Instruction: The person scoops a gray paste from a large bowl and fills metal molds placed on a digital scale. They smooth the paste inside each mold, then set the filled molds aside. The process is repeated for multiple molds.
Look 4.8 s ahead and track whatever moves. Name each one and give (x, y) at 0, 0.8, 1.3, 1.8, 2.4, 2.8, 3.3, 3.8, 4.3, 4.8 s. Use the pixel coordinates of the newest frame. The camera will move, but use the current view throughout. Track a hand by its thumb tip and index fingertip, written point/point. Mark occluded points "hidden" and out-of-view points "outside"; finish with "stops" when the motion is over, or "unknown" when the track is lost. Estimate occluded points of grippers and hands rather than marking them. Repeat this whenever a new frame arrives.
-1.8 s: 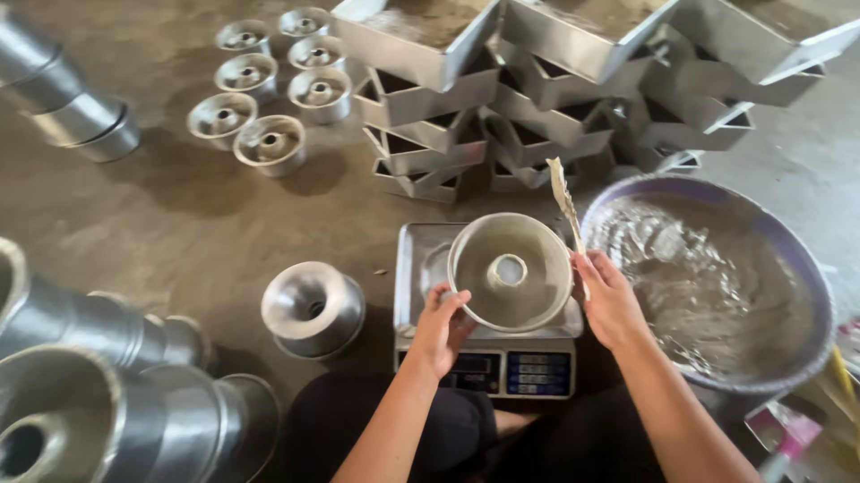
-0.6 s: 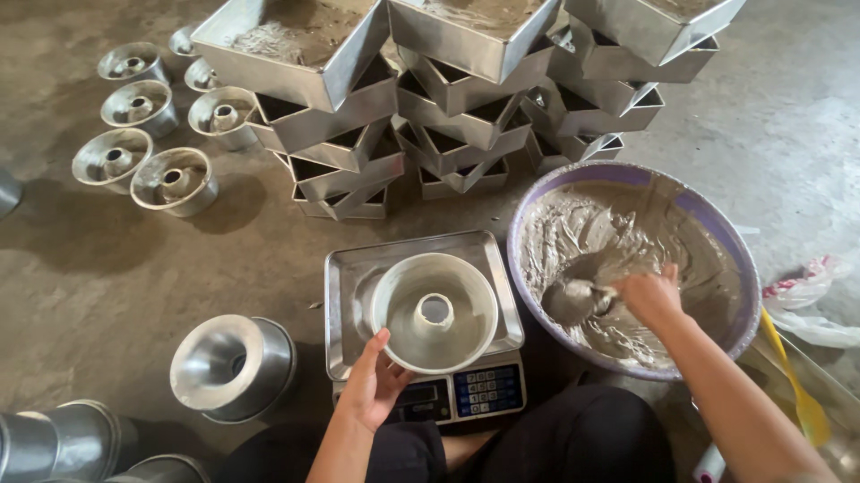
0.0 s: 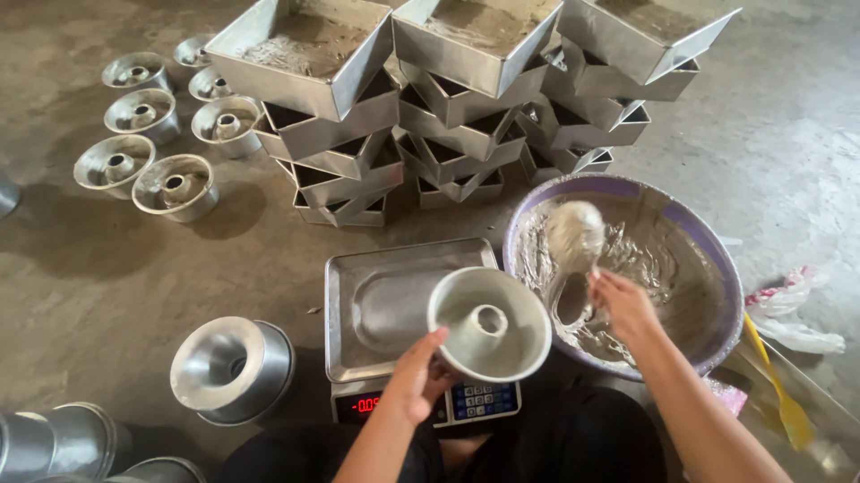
white plastic spoon: (578, 241) (518, 252) (576, 225) (595, 303) (557, 245) (468, 252) (418, 257) (627, 238) (632, 337) (596, 293)
round metal tube mold: (488, 326) (500, 311) (479, 316) (448, 315) (459, 307) (451, 294) (405, 300) (427, 299) stops
left hand: (441, 332)/(448, 332) (451, 315)/(463, 316) (432, 330)/(441, 328) (398, 335)/(412, 338) (425, 341)/(425, 339) (436, 339)/(429, 329) (393, 335)/(393, 339) (388, 361)/(380, 343) (348, 362)/(340, 343) (364, 353)/(357, 336)
right hand: (588, 275)/(582, 270) (587, 249)/(577, 247) (606, 258)/(603, 250) (627, 304)/(618, 304) (582, 276)/(578, 276) (513, 258)/(512, 249) (459, 267)/(457, 257) (644, 298)/(650, 274) (681, 376)/(668, 354) (639, 325)/(629, 304)

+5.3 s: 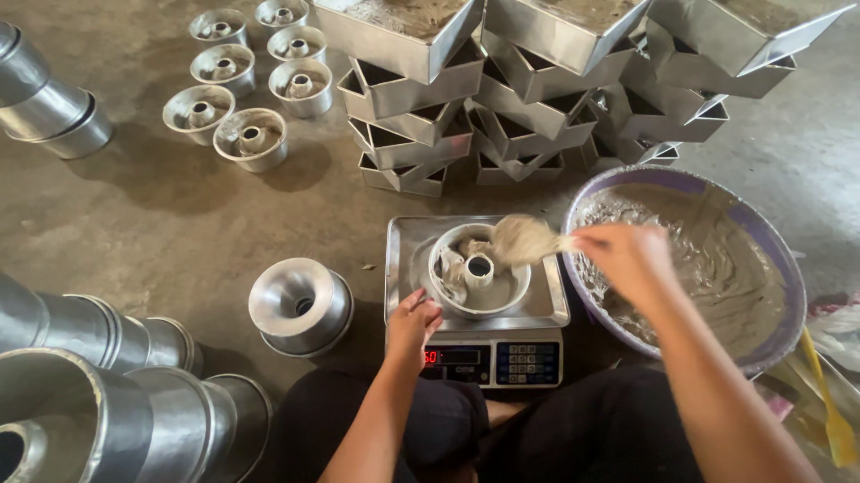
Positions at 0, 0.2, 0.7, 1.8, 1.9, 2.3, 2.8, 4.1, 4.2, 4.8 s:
white plastic spoon: (529, 240) (474, 277) (459, 273) (425, 261) (435, 252) (438, 252) (450, 238) (497, 270) (511, 263) (689, 347)
round metal tube mold: (480, 270) (478, 270) (479, 276) (472, 282) (471, 279) (460, 269) (456, 276) (458, 272) (463, 268) (463, 266)
left hand: (431, 307)/(424, 291) (444, 297)/(437, 288) (453, 297)/(441, 280) (421, 269)/(426, 265) (425, 274)/(424, 267) (406, 265)/(401, 256) (419, 292)/(407, 289) (466, 311)/(467, 311) (482, 322)/(472, 318) (372, 317)/(364, 305)
right hand: (576, 243)/(573, 238) (507, 263)/(509, 268) (469, 253)/(473, 252) (437, 265)/(441, 248) (449, 234)/(452, 226) (460, 237)/(459, 227) (484, 232)/(485, 232) (530, 278)/(536, 286) (552, 274)/(549, 275) (730, 393)/(726, 377)

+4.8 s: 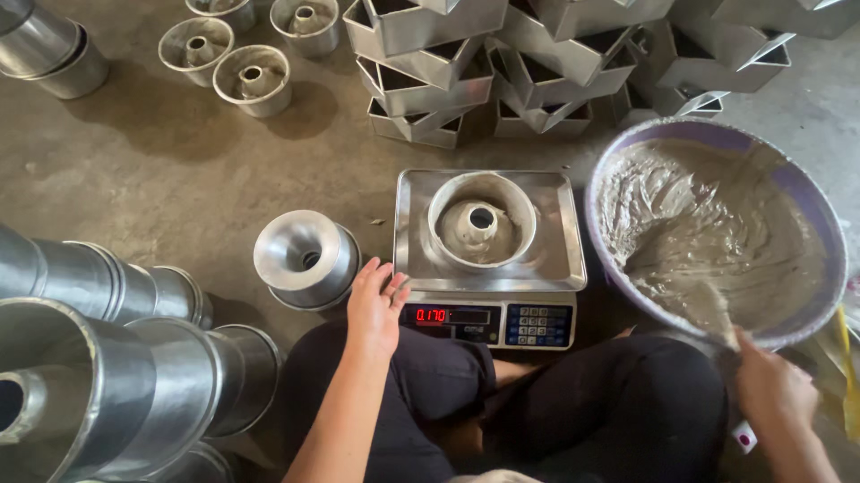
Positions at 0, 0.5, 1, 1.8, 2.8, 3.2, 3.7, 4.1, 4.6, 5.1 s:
white plastic spoon: (711, 311) (734, 301) (716, 264) (471, 177) (407, 180) (465, 195) (583, 183) (621, 189) (694, 240) (677, 261)
round metal tube mold: (481, 221) (481, 221) (481, 218) (212, 188) (145, 98) stops
round metal tube mold: (305, 256) (305, 256) (305, 256) (305, 256) (301, 257) (306, 255) (504, 221) (528, 253) (491, 262) (497, 242)
left hand: (385, 271)/(376, 259) (410, 267)/(404, 254) (452, 253)/(429, 241) (210, 197)/(216, 199) (335, 259)/(292, 218) (342, 282)/(328, 218) (434, 230)/(436, 207) (480, 257)/(484, 252) (423, 254)/(453, 251) (438, 257)/(454, 259)
right hand: (750, 358)/(748, 343) (764, 360)/(760, 329) (728, 316)/(734, 291) (483, 238)/(476, 232) (424, 241)/(413, 232) (475, 260)/(465, 248) (568, 239)/(557, 228) (620, 250)/(605, 241) (723, 263)/(726, 260) (715, 268)/(706, 266)

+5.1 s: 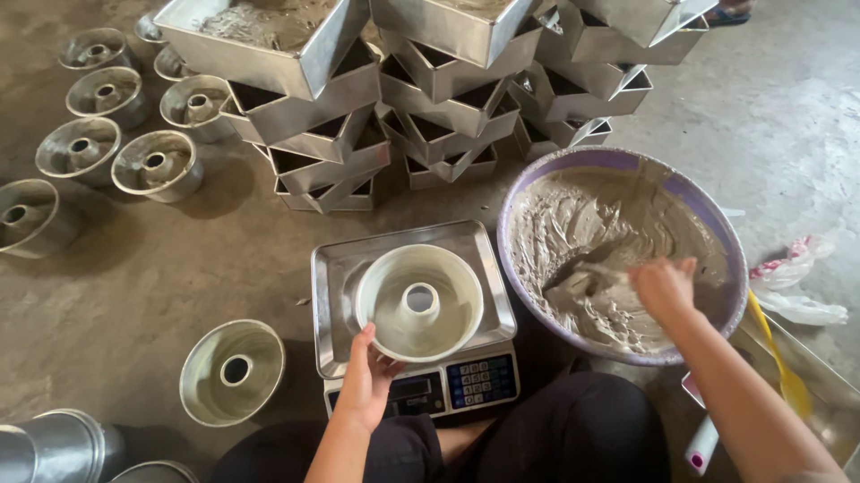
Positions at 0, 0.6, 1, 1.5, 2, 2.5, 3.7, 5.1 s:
white plastic spoon: (605, 275) (572, 214) (534, 245) (526, 261) (611, 291) (572, 303) (472, 256) (668, 315)
round metal tube mold: (419, 303) (469, 300) (531, 289) (524, 296) (465, 296) (441, 299) (462, 285) (427, 284)
left hand: (365, 328)/(386, 324) (425, 325)/(426, 317) (481, 300)/(482, 301) (474, 309)/(464, 302) (422, 330)/(428, 327) (397, 333)/(406, 331) (450, 336)/(418, 314) (330, 349)/(328, 331)
right hand: (638, 276)/(631, 275) (585, 248)/(580, 239) (607, 238)/(604, 233) (600, 250)/(576, 246) (629, 293)/(628, 284) (601, 309)/(605, 306) (531, 263)/(511, 249) (699, 356)/(685, 334)

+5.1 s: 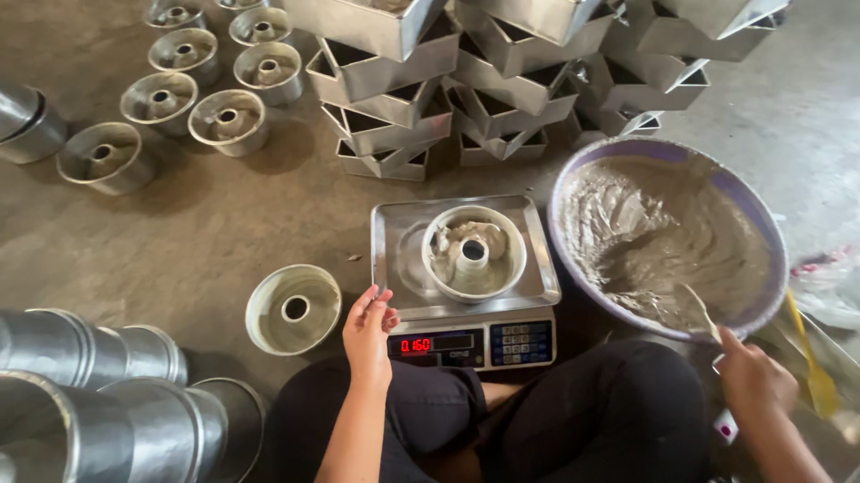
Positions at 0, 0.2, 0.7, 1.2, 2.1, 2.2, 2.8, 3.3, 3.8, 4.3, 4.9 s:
white plastic spoon: (700, 309) (651, 266) (462, 247) (469, 263) (628, 270) (595, 235) (456, 246) (448, 267) (452, 228) (466, 225) (465, 230)
round metal tube mold: (473, 254) (473, 254) (481, 249) (481, 250) (480, 253) (480, 253) (485, 252) (485, 259) (470, 261) (458, 259) (451, 262)
left hand: (379, 304)/(377, 288) (388, 302)/(386, 287) (467, 288)/(457, 284) (459, 300)/(448, 282) (421, 298)/(413, 281) (424, 290)/(417, 276) (457, 286)/(443, 265) (436, 245)/(441, 241) (426, 278)/(426, 274) (441, 300)/(438, 299) (420, 293)/(419, 295)
right hand: (728, 349)/(716, 328) (695, 294)/(688, 281) (501, 265)/(494, 254) (508, 284)/(505, 279) (657, 268)/(657, 275) (638, 243)/(630, 241) (479, 233)/(474, 234) (445, 244)/(448, 240) (471, 215)/(472, 200) (487, 201)/(505, 201) (501, 222)/(504, 227)

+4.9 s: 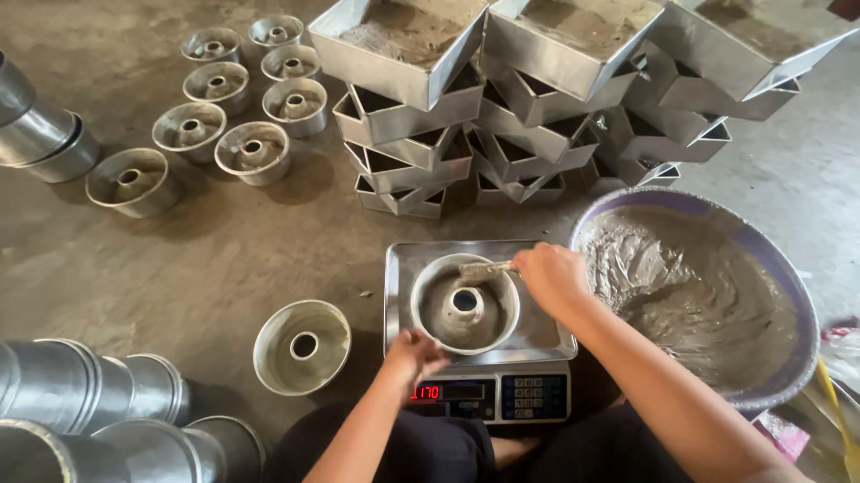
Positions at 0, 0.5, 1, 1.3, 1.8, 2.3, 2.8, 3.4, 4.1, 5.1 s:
white plastic spoon: (481, 271) (464, 270) (460, 274) (491, 286) (494, 209) (400, 237) (402, 248) (435, 248) (614, 235) (672, 315)
round metal tube mold: (465, 303) (461, 299) (464, 298) (464, 301) (407, 259) (198, 309) (180, 182) stops
round metal tube mold: (302, 347) (302, 347) (302, 347) (302, 347) (302, 347) (302, 347) (302, 347) (309, 338) (529, 304) (499, 302)
left hand: (432, 333)/(430, 334) (417, 295)/(411, 287) (420, 291)/(412, 285) (446, 340)/(443, 342) (385, 295)/(381, 290) (199, 315)/(208, 321) (303, 264)/(284, 247) (283, 323)/(259, 320) (477, 317)/(476, 313) (444, 326)/(449, 328)
right hand: (518, 266)/(520, 270) (489, 266)/(491, 267) (488, 270)/(489, 268) (532, 297)/(530, 292) (545, 260)/(519, 263) (455, 276)/(430, 290) (452, 288)/(435, 301) (464, 303)/(455, 300) (617, 297)/(604, 285) (705, 324)/(695, 321)

